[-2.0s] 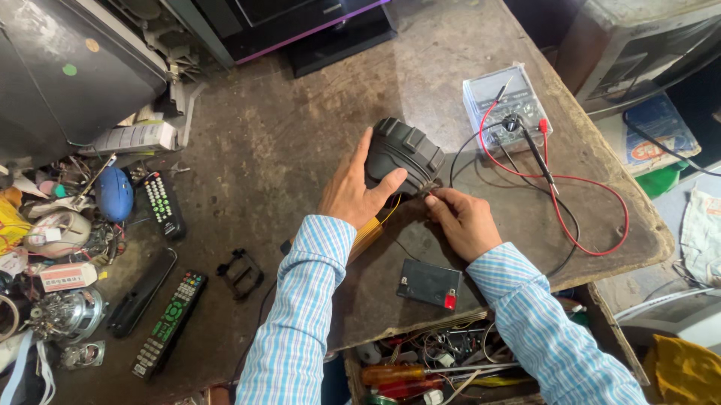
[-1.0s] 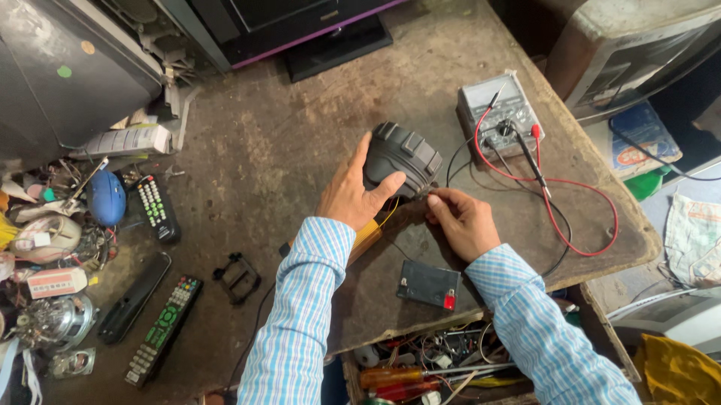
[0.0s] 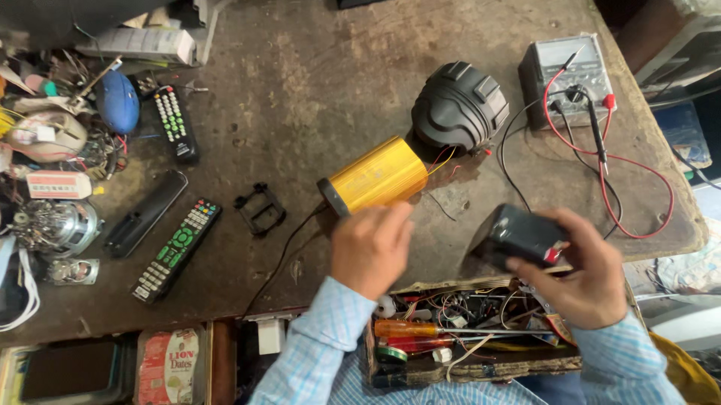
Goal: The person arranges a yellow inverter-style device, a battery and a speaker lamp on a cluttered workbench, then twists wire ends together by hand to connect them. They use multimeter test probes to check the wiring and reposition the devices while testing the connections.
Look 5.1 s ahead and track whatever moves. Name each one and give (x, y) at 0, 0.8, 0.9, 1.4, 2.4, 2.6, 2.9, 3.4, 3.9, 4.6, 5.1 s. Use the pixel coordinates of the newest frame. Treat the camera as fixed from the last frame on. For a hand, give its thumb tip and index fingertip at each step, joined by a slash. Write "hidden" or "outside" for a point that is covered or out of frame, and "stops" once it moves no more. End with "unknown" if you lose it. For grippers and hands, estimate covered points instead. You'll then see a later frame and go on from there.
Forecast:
small black battery with red terminal: (523, 237) (519, 198) (515, 196) (512, 196) (501, 225) (498, 240) (497, 252) (411, 275) stops
yellow ribbed inverter-style device: (373, 178) (373, 178) (373, 178) (369, 182) (368, 193) stops
grey analog multimeter: (567, 81) (567, 81) (567, 81) (567, 81) (567, 81) (567, 81) (567, 81) (567, 81) (567, 81) (551, 156) (531, 199)
test probe with black lead: (597, 135) (597, 135) (597, 135) (597, 135) (597, 135) (597, 135) (597, 135) (597, 135) (597, 135) (564, 227) (542, 288)
left hand: (411, 226)/(408, 204) (428, 209)/(431, 200) (426, 209)/(434, 197) (431, 213)/(441, 211) (403, 248)/(413, 240) (419, 237)/(429, 226) (443, 201)/(444, 200) (453, 209)/(462, 205) (455, 221)/(449, 215) (446, 228)/(452, 222) (439, 224)/(447, 217)
right hand: (511, 262)/(536, 210) (507, 224)/(539, 178) (504, 219)/(538, 176) (496, 225)/(539, 191) (485, 255)/(532, 223) (487, 270)/(525, 233) (495, 285)/(515, 235) (397, 304)/(429, 254) (601, 123)/(611, 112) (524, 165)/(556, 113) (562, 257)/(566, 254)

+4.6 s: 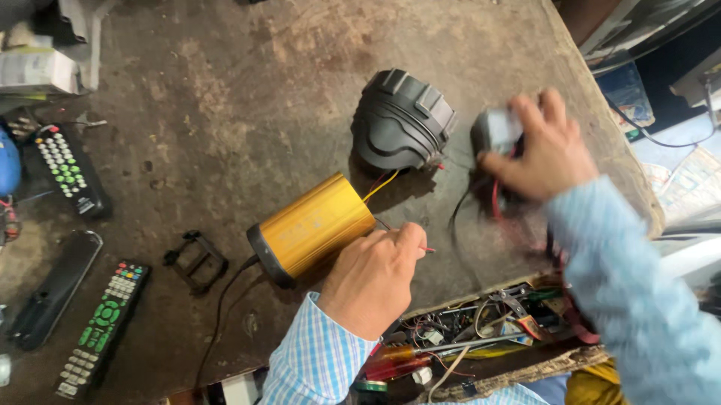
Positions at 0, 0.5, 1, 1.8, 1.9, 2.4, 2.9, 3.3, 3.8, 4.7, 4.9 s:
grey analog multimeter: (507, 152) (491, 209) stops
test probe with black lead: (528, 229) (513, 293) (652, 277) (647, 288) (573, 344) (403, 371) (444, 363) (487, 339) (489, 324) (431, 259) (421, 253)
test probe with red lead: (517, 47) (517, 47) hidden hidden hidden hidden hidden (480, 349) (483, 331) (441, 260) (431, 259)
left hand: (408, 254)/(413, 247) (400, 247)/(407, 237) (404, 225)/(399, 221) unknown
right hand: (481, 162)/(507, 102) (529, 262)/(532, 254) (643, 301)/(634, 283) (592, 322)/(609, 330) (545, 338)/(559, 348) (408, 385)/(398, 368) (435, 382)/(435, 352) (478, 356)/(467, 340) (485, 341)/(474, 328) (420, 277)/(411, 249) (434, 255)/(403, 245)

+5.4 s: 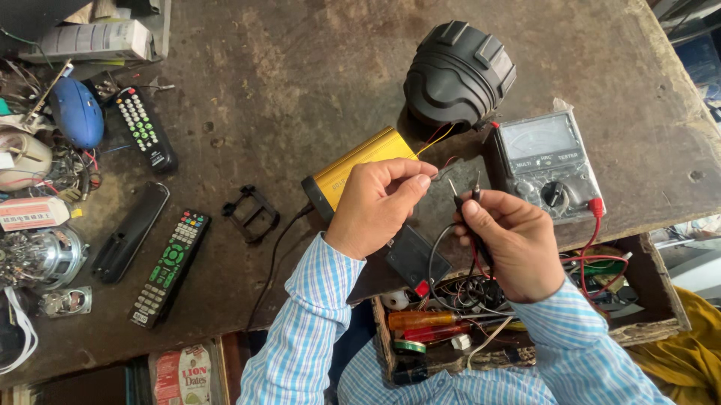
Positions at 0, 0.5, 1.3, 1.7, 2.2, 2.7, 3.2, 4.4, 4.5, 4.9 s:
test probe with black lead: (461, 208) (449, 208) (439, 219) (451, 216) (464, 217) (451, 224) (442, 221) stops
test probe with red lead: (477, 199) (463, 194) (452, 175) (484, 173) (497, 180) (476, 224) (453, 220) hidden hidden hidden
left hand: (427, 178)/(436, 174) (430, 183)/(437, 179) (415, 191)/(416, 190) (422, 188)/(423, 186) (435, 186)/(435, 183) (423, 195)/(422, 193) stops
right hand: (471, 207)/(462, 201) (455, 202)/(451, 193) (444, 180)/(452, 153) (456, 168)/(465, 169) (459, 176)/(455, 171) (477, 186)/(455, 175) (450, 191)/(446, 185) (430, 195)/(437, 177) (430, 195)/(437, 177) (435, 192)/(439, 183)

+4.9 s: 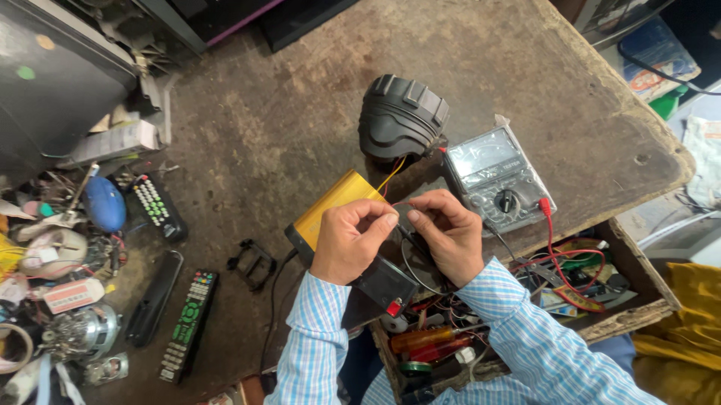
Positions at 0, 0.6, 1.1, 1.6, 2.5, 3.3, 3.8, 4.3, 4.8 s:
test probe with black lead: (412, 240) (417, 238) (417, 237) (415, 239) (406, 220) hidden hidden hidden (500, 215)
left hand: (393, 217)/(395, 217) (395, 219)/(398, 219) (396, 218)/(399, 215) (395, 221)/(396, 219) (391, 204)/(395, 199) (264, 256)/(256, 237) (262, 399)/(258, 387) (321, 386)/(328, 390) (297, 340)/(285, 337)
right hand: (411, 214)/(413, 205) (415, 218)/(418, 210) (416, 216)/(418, 206) (415, 217)/(417, 210) (405, 226)/(404, 209) (678, 183)/(646, 172) unknown

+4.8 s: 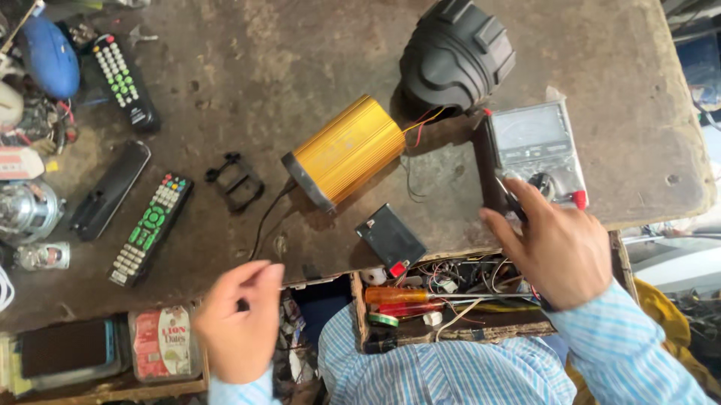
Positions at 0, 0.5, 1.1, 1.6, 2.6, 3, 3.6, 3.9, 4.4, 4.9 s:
test probe with black lead: (513, 200) (548, 222) (534, 267) (534, 244) (444, 186) (432, 166) (423, 166) (422, 169) (419, 187) (416, 193)
left hand: (273, 273)/(261, 268) (406, 179)/(405, 166) (403, 199)/(403, 196) (381, 163)/(382, 153) (412, 139)/(417, 129) (407, 141)/(419, 138) (407, 146)/(417, 145) (411, 149)/(417, 149) (398, 152)/(401, 154) (391, 163)/(396, 164)
right hand: (489, 217)/(513, 184) (507, 238)/(523, 217) (507, 275)/(495, 267) (544, 272)/(502, 248) (454, 203)/(439, 176) (428, 180)/(427, 170) (418, 177)/(416, 165) (416, 177)/(413, 169) (436, 172)/(436, 163) (405, 144)/(405, 141)

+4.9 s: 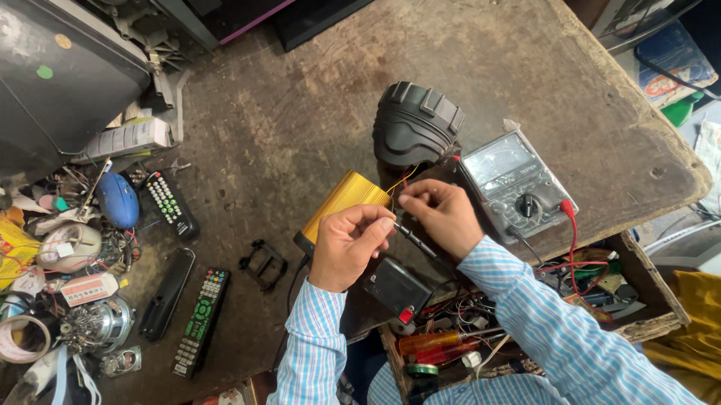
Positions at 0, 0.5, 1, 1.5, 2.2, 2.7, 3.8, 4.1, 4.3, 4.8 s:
test probe with black lead: (417, 242) (423, 241) (432, 247) (431, 245) (429, 245) (429, 247) (427, 246) (426, 248) (423, 243) (438, 232)
test probe with red lead: hidden hidden (458, 234) (450, 230) (439, 226) (443, 230) hidden hidden hidden (462, 176)
left hand: (387, 221)/(393, 220) (397, 219)/(402, 215) (407, 219)/(414, 220) (410, 221)/(413, 222) (408, 222)/(410, 223) (408, 223)/(411, 225) (408, 224)/(410, 226) (408, 223)/(409, 226) (406, 221)/(407, 224) (414, 215)/(413, 209)
right hand: (402, 199)/(402, 196) (418, 210)/(414, 209) (464, 200)/(447, 206) (442, 218)/(425, 202) (431, 220)/(425, 201) (427, 221)/(421, 212) (428, 221)/(422, 219) (426, 218)/(423, 206) (432, 215)/(436, 190) (451, 186)/(478, 141)

